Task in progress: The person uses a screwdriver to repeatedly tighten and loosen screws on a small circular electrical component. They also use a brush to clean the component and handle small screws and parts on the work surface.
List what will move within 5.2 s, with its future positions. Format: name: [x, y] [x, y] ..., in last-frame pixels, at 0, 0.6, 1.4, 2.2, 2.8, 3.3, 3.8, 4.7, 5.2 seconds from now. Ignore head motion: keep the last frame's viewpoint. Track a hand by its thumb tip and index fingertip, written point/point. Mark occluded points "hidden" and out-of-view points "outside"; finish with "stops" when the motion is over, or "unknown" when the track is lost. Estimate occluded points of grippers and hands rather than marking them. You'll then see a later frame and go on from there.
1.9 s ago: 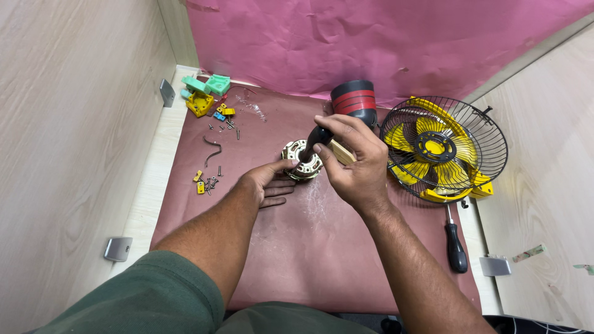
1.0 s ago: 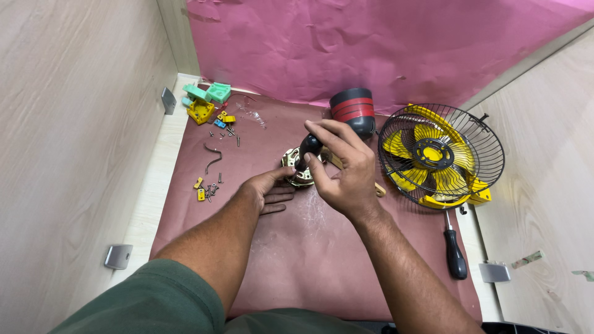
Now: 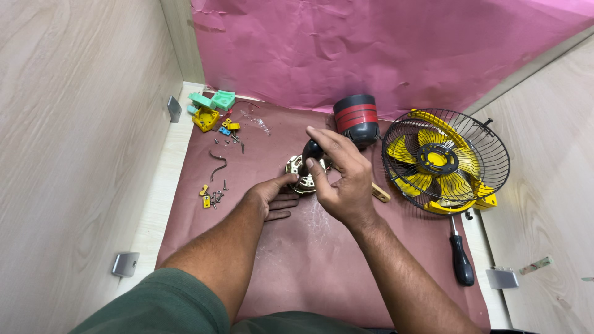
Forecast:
right hand: [310, 160]/[310, 129] [314, 161]/[312, 128] [309, 153]/[310, 134] [310, 156]/[305, 133] [304, 161]/[303, 134] [317, 153]/[319, 129] [313, 156]/[310, 129] [309, 154]/[322, 139] [312, 149]/[315, 137]

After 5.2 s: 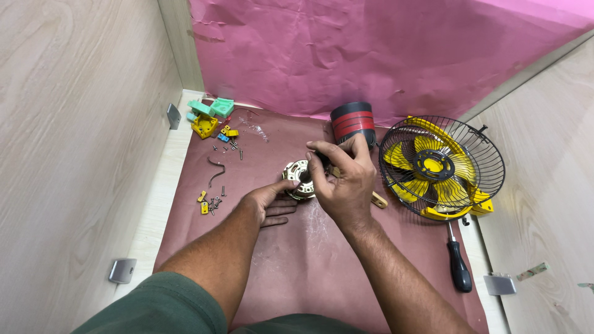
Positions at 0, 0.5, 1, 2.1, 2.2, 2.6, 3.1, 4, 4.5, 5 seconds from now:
right hand: [310, 155]/[312, 143] [311, 162]/[309, 136] [312, 160]/[311, 136] [315, 161]/[313, 141] [313, 161]/[317, 139] [309, 164]/[309, 143] [318, 165]/[312, 144] [317, 168]/[313, 140] [310, 163]/[315, 141] [310, 161]/[318, 134]

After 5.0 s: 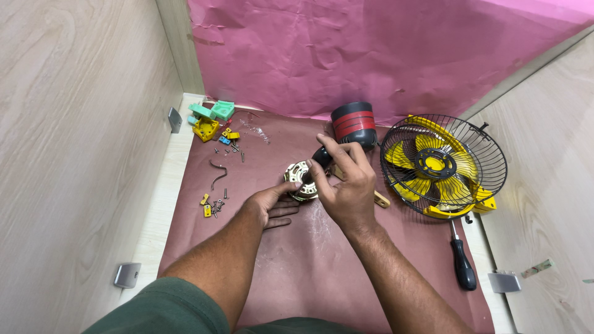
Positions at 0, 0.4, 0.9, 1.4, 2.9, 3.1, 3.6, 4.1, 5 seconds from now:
right hand: [311, 162]/[319, 135] [311, 166]/[306, 143] [322, 167]/[313, 140] [318, 166]/[313, 137] [313, 165]/[315, 141] [311, 165]/[312, 136] [310, 173]/[306, 140] [309, 173]/[304, 142] [306, 164]/[313, 133]

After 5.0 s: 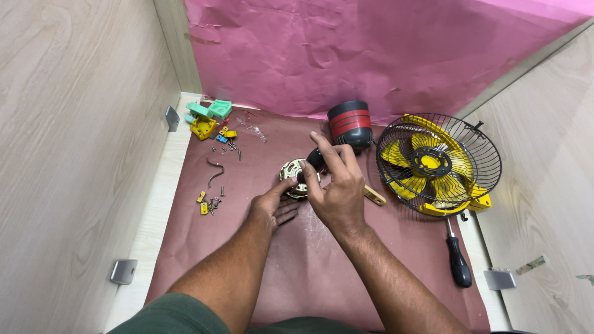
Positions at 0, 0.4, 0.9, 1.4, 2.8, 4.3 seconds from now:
black-handled screwdriver: [313, 162] [295, 166] [308, 162] [299, 164] [311, 165] [314, 163]
right hand: [305, 165]/[312, 134] [293, 179]/[280, 147] [298, 166]/[302, 136] [299, 175]/[291, 139] [304, 173]/[302, 145] [302, 168]/[306, 144]

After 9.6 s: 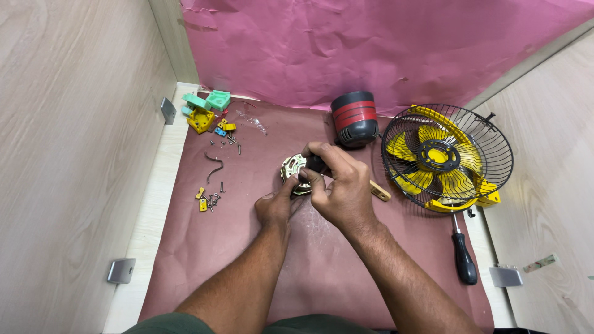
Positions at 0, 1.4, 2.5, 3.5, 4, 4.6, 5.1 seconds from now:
black-handled screwdriver: [315, 166] [314, 166] [318, 162] [314, 187] [321, 172] [316, 169] [313, 171]
right hand: [304, 170]/[307, 151] [317, 177]/[308, 156] [313, 170]/[314, 150] [306, 203]/[303, 189] [317, 185]/[317, 172] [312, 181]/[312, 169] [310, 180]/[309, 167]

